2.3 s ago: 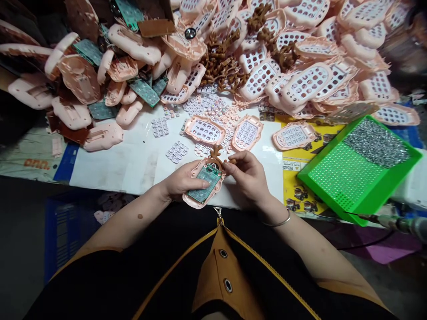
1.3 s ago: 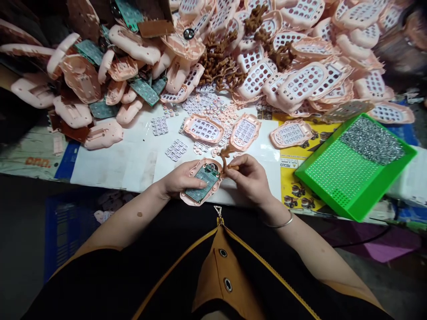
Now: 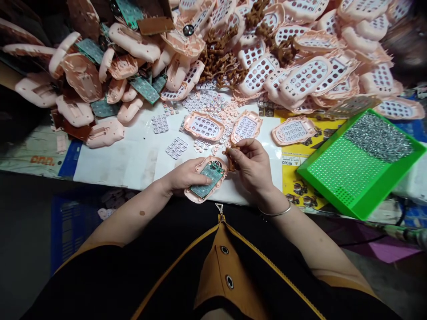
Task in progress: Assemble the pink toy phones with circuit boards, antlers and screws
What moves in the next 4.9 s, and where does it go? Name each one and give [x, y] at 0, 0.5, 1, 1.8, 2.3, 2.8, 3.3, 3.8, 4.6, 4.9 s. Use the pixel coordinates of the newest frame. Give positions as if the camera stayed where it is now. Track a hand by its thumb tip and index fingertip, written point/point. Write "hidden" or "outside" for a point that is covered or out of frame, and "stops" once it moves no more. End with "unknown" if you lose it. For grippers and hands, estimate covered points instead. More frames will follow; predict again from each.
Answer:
pink phone back shell with circuit board: [206, 180] [204, 183] [207, 183] [207, 187] [204, 176] [224, 170] [237, 170] [239, 185] [209, 160] [212, 163]
brown antler piece: [230, 157] [224, 162] [222, 158] [219, 160] [215, 151] [236, 140] [247, 141] [261, 148] [214, 123] [216, 125]
pink phone front shell with keypad: [294, 132] [294, 132] [294, 132] [294, 132] [296, 129] [269, 155] [270, 166] [288, 185] [267, 165] [251, 166]
left hand: [215, 183]/[222, 169] [213, 184]/[221, 173] [215, 187]/[222, 173] [214, 191]/[221, 178] [211, 177]/[214, 163] [233, 171]/[235, 164] [244, 169]/[247, 164] [247, 182]/[254, 177] [195, 134]/[220, 138] [206, 145]/[220, 144]
right hand: [229, 151]/[237, 148] [217, 160]/[228, 159] [224, 154]/[229, 151] [217, 159]/[223, 156] [282, 138]/[281, 142] [267, 175]/[259, 172] [255, 195]/[244, 191] [288, 200]/[248, 154] [282, 162]/[246, 145] [262, 168]/[236, 150]

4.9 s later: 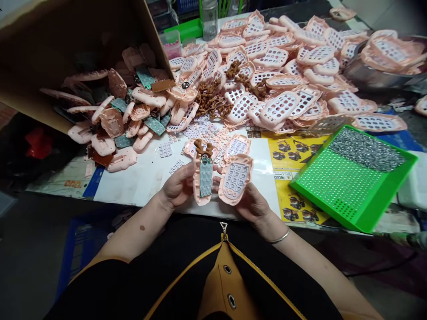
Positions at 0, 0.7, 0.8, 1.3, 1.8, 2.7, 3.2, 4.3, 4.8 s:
pink phone back shell with circuit board: [204, 179] [226, 178] [226, 178] [226, 181] [223, 183] [223, 197] [220, 189] [234, 181] [220, 187]
brown antler piece: [204, 149] [237, 156] [238, 156] [237, 159] [231, 160] [218, 171] [217, 174] [246, 166] [226, 181]
pink phone front shell with keypad: [235, 180] [243, 179] [244, 180] [244, 183] [237, 184] [234, 202] [229, 193] [233, 183] [217, 186]
left hand: [196, 164]/[211, 164] [241, 183]/[226, 156] [241, 184]/[226, 157] [238, 189]/[227, 162] [234, 188]/[224, 166] [232, 197]/[233, 178] [232, 186]/[229, 175] [237, 191]/[236, 173] [222, 204]/[230, 182]
right hand: [247, 182]/[227, 168] [232, 192]/[223, 167] [231, 192]/[223, 167] [233, 194]/[221, 168] [226, 198]/[218, 170] [239, 213]/[220, 204] [230, 197]/[223, 198] [240, 184]/[234, 168] [212, 198]/[207, 190]

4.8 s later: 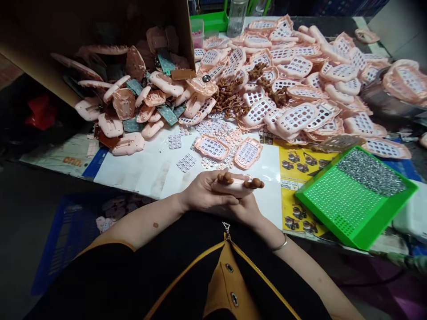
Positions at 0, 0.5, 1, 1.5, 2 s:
pink phone back shell with circuit board: [234, 187] [224, 203] [224, 206] [223, 204] [213, 184]
brown antler piece: [240, 181] [236, 195] [234, 205] [225, 205] [194, 160]
pink phone front shell with keypad: [235, 185] [225, 201] [224, 205] [224, 202] [211, 189]
left hand: [239, 204]/[247, 183] [235, 215]/[238, 201] [235, 219]/[238, 206] [231, 216]/[235, 203] [204, 168]/[208, 166]
right hand: [221, 196]/[215, 188] [231, 202]/[229, 193] [233, 208]/[236, 197] [234, 211]/[231, 205] [220, 211]/[223, 180]

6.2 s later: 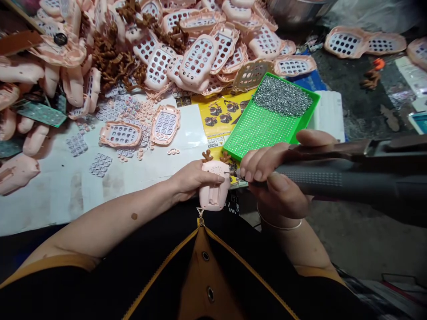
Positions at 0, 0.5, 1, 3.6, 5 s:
pink phone back shell with circuit board: [213, 186] [210, 187] [212, 188] [216, 186] [204, 169]
brown antler piece: [216, 157] [213, 157] [216, 159] [222, 154] [192, 144]
pink phone front shell with keypad: [213, 188] [210, 188] [212, 190] [216, 188] [204, 171]
electric screwdriver: [347, 178] hidden hidden outside [362, 238]
left hand: [227, 181]/[226, 172] [229, 182]/[229, 171] [225, 186]/[225, 180] [226, 191]/[228, 180] [208, 160]/[208, 151]

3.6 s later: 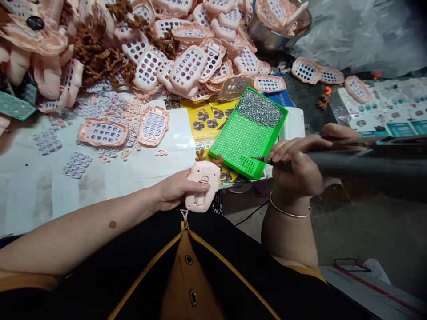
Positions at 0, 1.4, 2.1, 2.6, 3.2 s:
pink phone back shell with circuit board: [202, 187] [191, 171] stops
brown antler piece: [209, 157] [180, 146] [185, 146] stops
pink phone front shell with keypad: [202, 188] [191, 172] stops
electric screwdriver: [357, 162] [313, 222] [297, 214] [324, 190] [348, 169]
left hand: [212, 192]/[214, 181] [196, 163]/[195, 154] [200, 165]/[198, 157] [199, 164]/[199, 154] [198, 162]/[198, 152]
right hand: [295, 158]/[321, 132] [265, 209]/[259, 205] [216, 207]/[228, 200] unknown

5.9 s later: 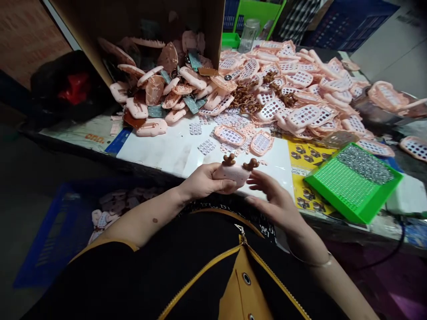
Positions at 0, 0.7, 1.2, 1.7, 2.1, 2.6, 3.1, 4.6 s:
pink phone back shell with circuit board: [233, 176] [220, 174] [103, 206] hidden hidden hidden hidden hidden
brown antler piece: [240, 164] [223, 160] hidden hidden hidden hidden hidden hidden
pink phone front shell with keypad: [234, 175] [221, 173] [103, 206] hidden hidden hidden hidden hidden
pink phone back shell with circuit board: [151, 128] [151, 128] [151, 128] [154, 126] [136, 97] [156, 83] [183, 114] [239, 165]
right hand: [251, 201]/[255, 177] [219, 193]/[215, 185] [207, 182]/[204, 181] [211, 176]/[207, 178] [213, 176]/[209, 177] [200, 155]/[197, 152] [216, 149]/[211, 153] [245, 159]/[245, 152]

